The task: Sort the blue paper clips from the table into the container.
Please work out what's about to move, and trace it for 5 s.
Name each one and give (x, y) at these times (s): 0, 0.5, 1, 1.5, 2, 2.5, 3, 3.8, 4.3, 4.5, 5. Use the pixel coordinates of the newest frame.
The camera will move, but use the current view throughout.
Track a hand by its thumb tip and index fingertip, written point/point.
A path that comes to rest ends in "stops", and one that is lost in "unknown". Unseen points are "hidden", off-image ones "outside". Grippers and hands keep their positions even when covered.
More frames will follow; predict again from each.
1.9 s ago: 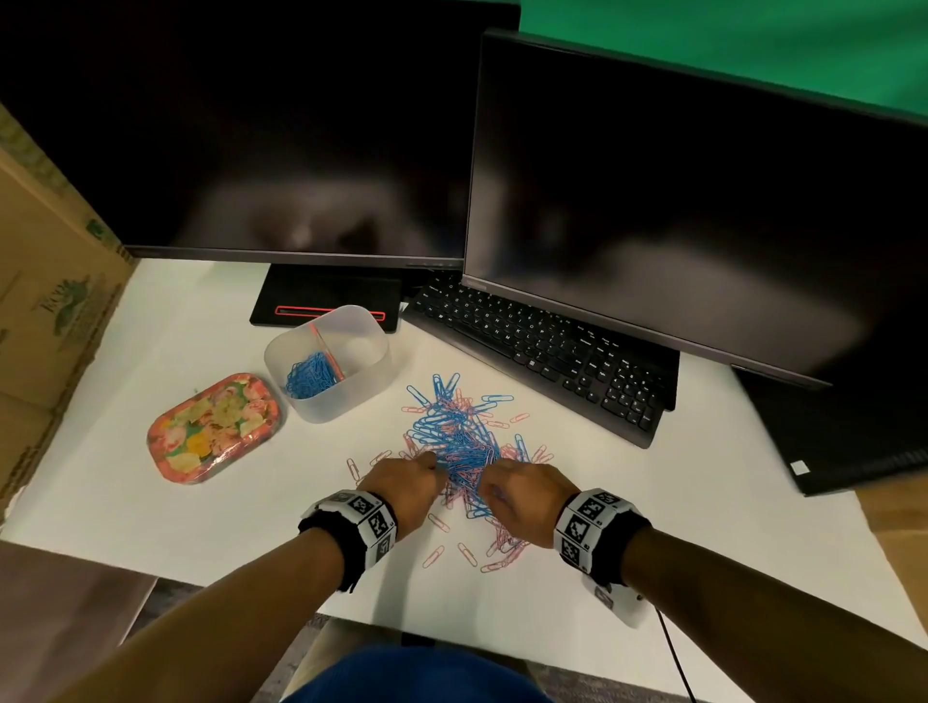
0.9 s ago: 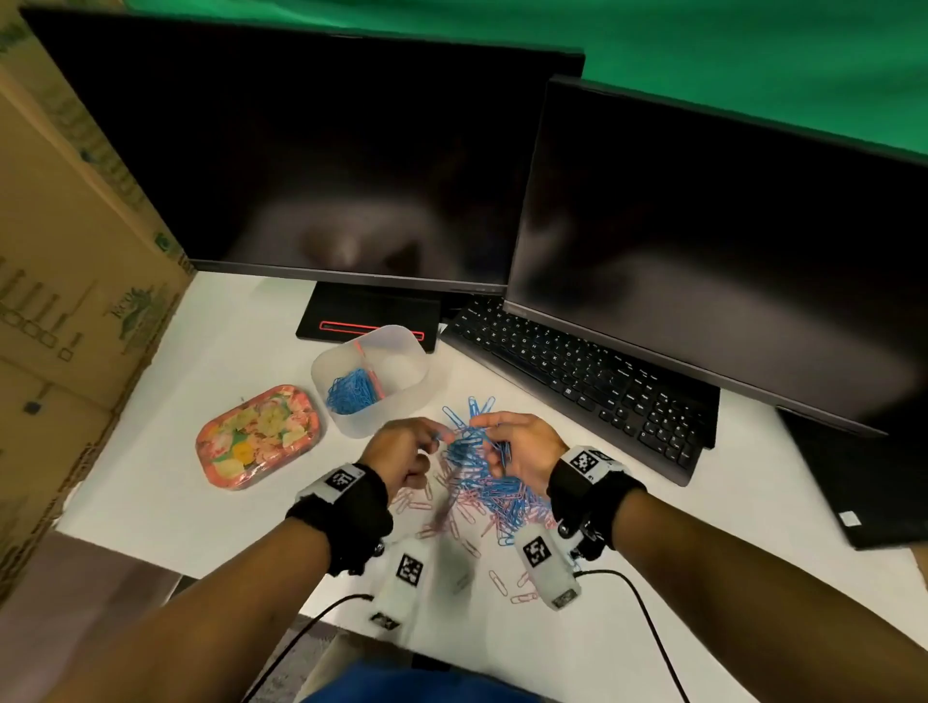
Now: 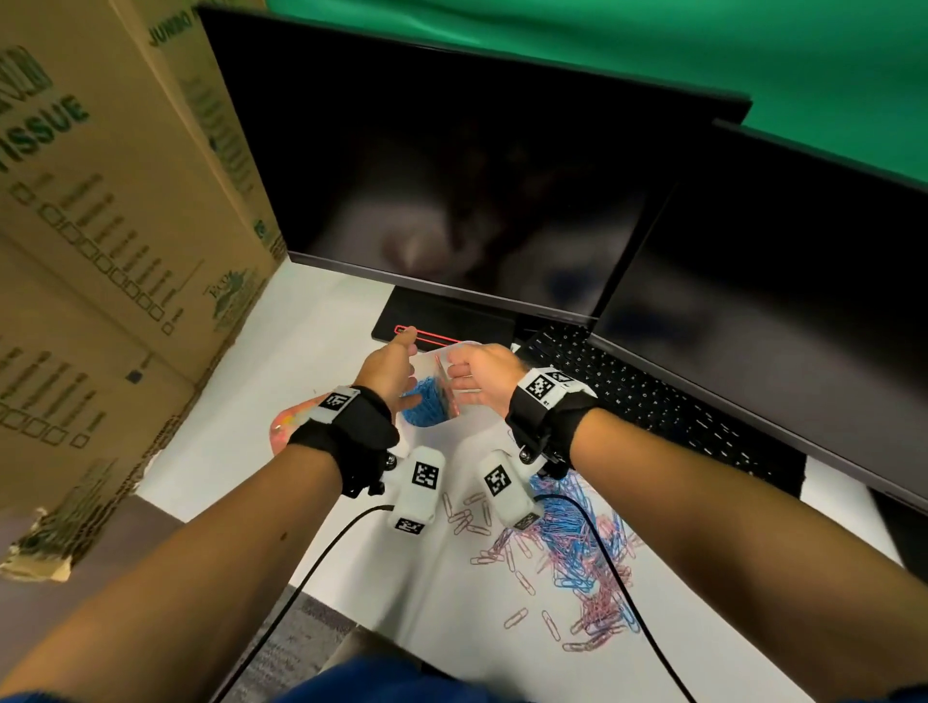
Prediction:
left hand: (412, 330)/(419, 350) (506, 493)/(512, 493) (511, 515)/(507, 505) (553, 504)/(560, 495) (563, 512)/(584, 516) (568, 565)/(568, 561) (561, 534)/(565, 524) (567, 512)/(566, 513) (579, 501)/(582, 507) stops
right hand: (450, 364)/(438, 365) (596, 486)/(592, 499) (621, 552)/(617, 559) (638, 614)/(621, 592) (672, 598)/(641, 567) (619, 623)/(611, 608) (626, 586)/(616, 571) (616, 544)/(620, 547) (624, 536)/(616, 524) (627, 569)/(620, 572) (609, 574)/(607, 571)

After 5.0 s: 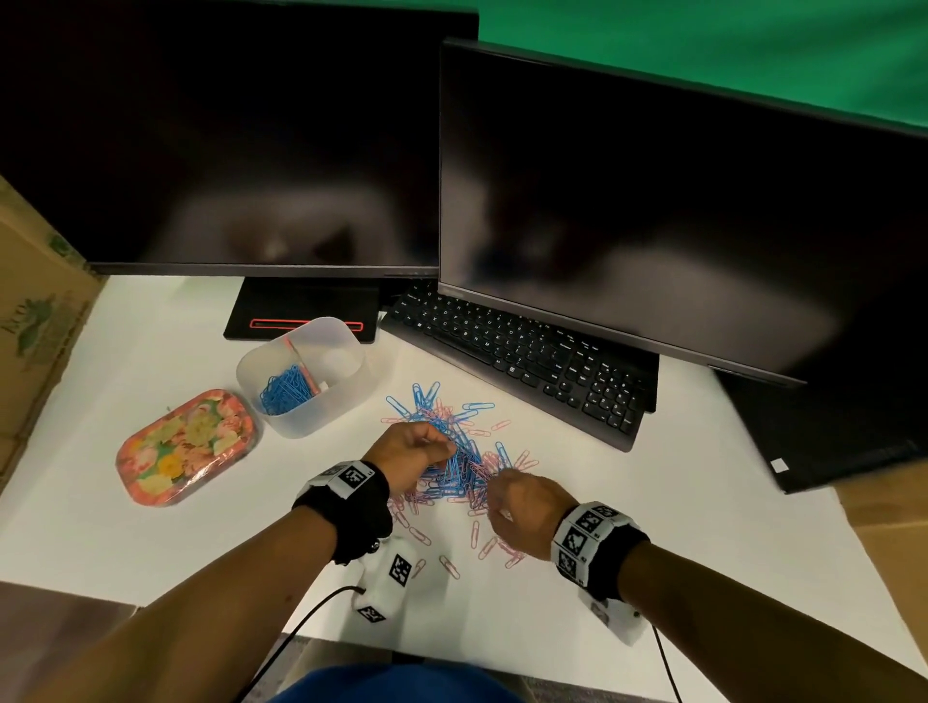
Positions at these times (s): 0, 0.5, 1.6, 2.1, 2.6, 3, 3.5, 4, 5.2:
left hand: (452, 444)/(450, 451) (372, 396)/(404, 403) (386, 430)/(393, 432) (409, 491)/(420, 482) (443, 472)/(444, 469) (416, 459)/(436, 448) (389, 444)/(414, 436) (400, 420)/(402, 437) (437, 459)/(440, 459)
right hand: (492, 503)/(493, 502) (381, 409)/(392, 413) (476, 447)/(465, 460) (516, 492)/(505, 492) (479, 446)/(485, 433) (487, 445)/(490, 440) (487, 447)/(489, 443) (475, 442)/(475, 448) (477, 443)/(479, 441)

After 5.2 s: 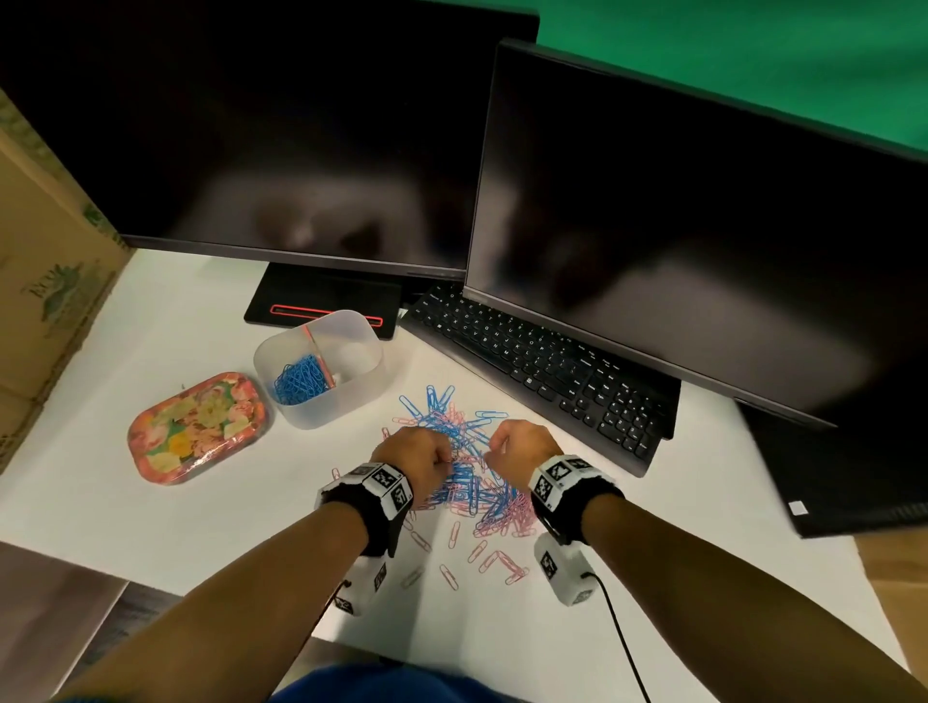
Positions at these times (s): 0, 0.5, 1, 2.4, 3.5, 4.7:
left hand: (446, 464)/(449, 465) (438, 434)/(443, 433) (456, 454)/(450, 453) (400, 398)/(399, 422) (268, 305)/(302, 326) (412, 434)/(420, 419)
right hand: (488, 453)/(490, 451) (487, 446)/(479, 451) (489, 438)/(488, 440) (477, 453)/(481, 465) (446, 367)/(432, 363) (468, 435)/(462, 438)

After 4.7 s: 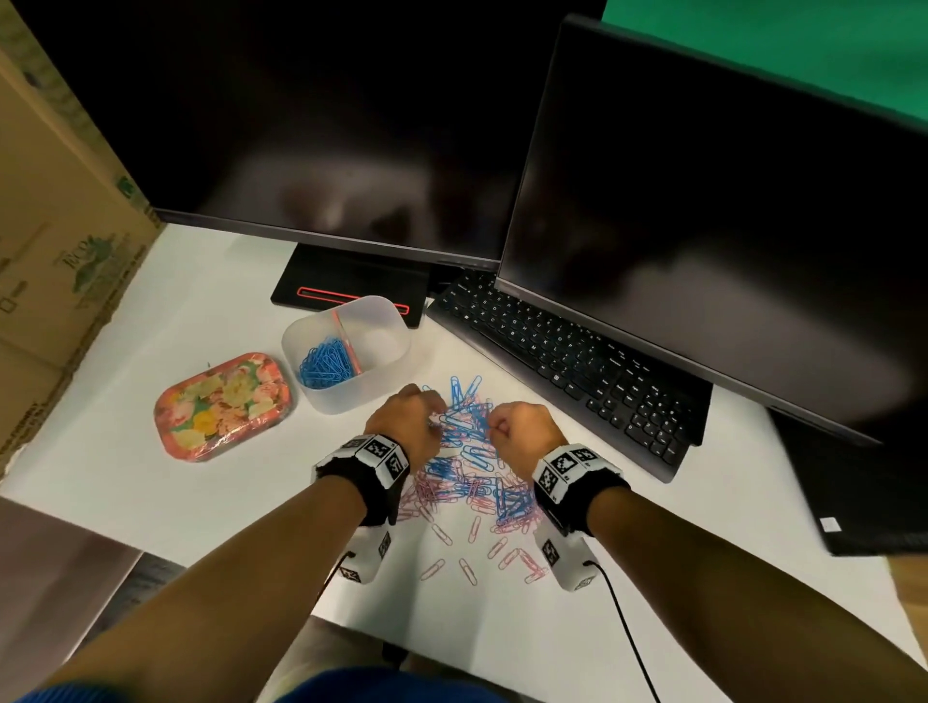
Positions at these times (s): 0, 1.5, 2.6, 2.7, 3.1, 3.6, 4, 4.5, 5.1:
bunch of blue paper clips: hidden hidden hidden hidden hidden hidden hidden (407, 402) (387, 422)
left hand: (436, 425)/(444, 410) (432, 404)/(426, 391) (451, 388)/(441, 381) (454, 382)/(445, 380) (442, 390)/(436, 384) (429, 409)/(431, 407) (440, 460)/(424, 442) (445, 420)/(431, 414) (400, 400)/(406, 401)
right hand: (493, 430)/(487, 432) (491, 402)/(481, 396) (484, 414)/(475, 416) (487, 410)/(479, 413) (520, 401)/(500, 397) (493, 407)/(483, 402) (465, 409)/(466, 399) (477, 390)/(470, 391) (497, 364)/(495, 372)

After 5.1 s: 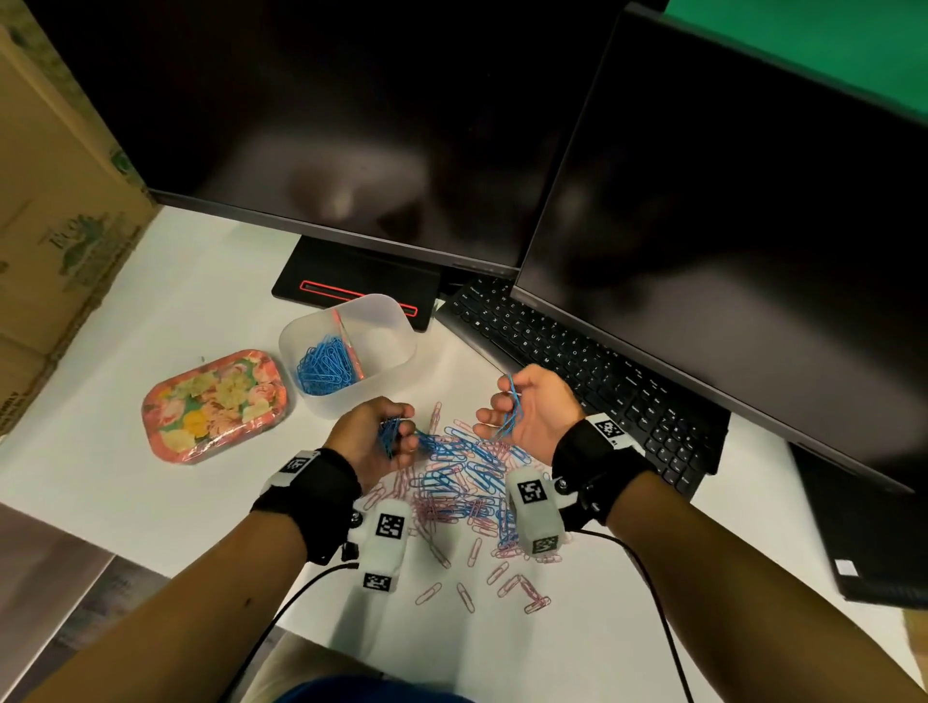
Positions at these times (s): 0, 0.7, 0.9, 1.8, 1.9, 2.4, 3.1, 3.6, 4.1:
bunch of blue paper clips: (389, 435) hidden hidden (404, 391) (373, 368) (296, 340) hidden hidden hidden
bunch of blue paper clips: (510, 412) (494, 438) (482, 437) (461, 383) (427, 356) hidden hidden hidden hidden
left hand: (403, 412)/(410, 414) (431, 451)/(432, 448) (419, 438)/(426, 438) (411, 363)/(422, 378) (386, 346)/(396, 350) (299, 292)/(319, 316) (407, 419)/(421, 413) (419, 415)/(418, 389) (454, 382)/(473, 381)
right hand: (509, 380)/(507, 389) (484, 443)/(482, 441) (474, 439)/(466, 434) (442, 386)/(434, 394) (409, 357)/(402, 365) (323, 324)/(316, 331) (448, 375)/(432, 360) (490, 379)/(484, 385) (538, 394)/(507, 382)

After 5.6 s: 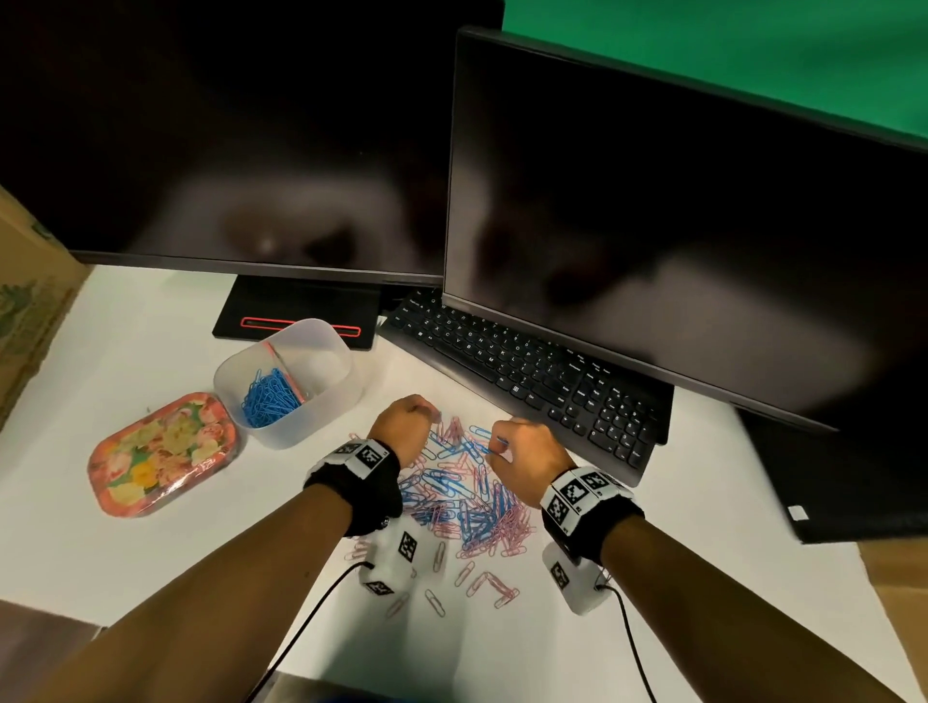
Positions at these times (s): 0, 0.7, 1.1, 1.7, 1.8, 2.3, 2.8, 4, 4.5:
bunch of blue paper clips: hidden hidden hidden hidden (470, 478) (444, 490) (437, 506) (429, 489) (405, 465)
bunch of blue paper clips: hidden hidden hidden hidden hidden (531, 491) hidden (541, 480) (504, 459)
left hand: (421, 419)/(438, 425) (485, 510)/(478, 507) (485, 525)/(480, 514) (478, 489)/(500, 478) (488, 476)/(504, 478) (457, 466)/(471, 472) (464, 480)/(453, 489) (440, 482)/(453, 481) (418, 449)/(418, 451)
right hand: (492, 453)/(497, 456) (528, 500)/(502, 480) (523, 503)/(532, 533) (523, 498)/(526, 524) (519, 488)/(515, 514) (523, 474)/(509, 479) (502, 489)/(518, 479) (519, 450)/(531, 476) (486, 430)/(484, 445)

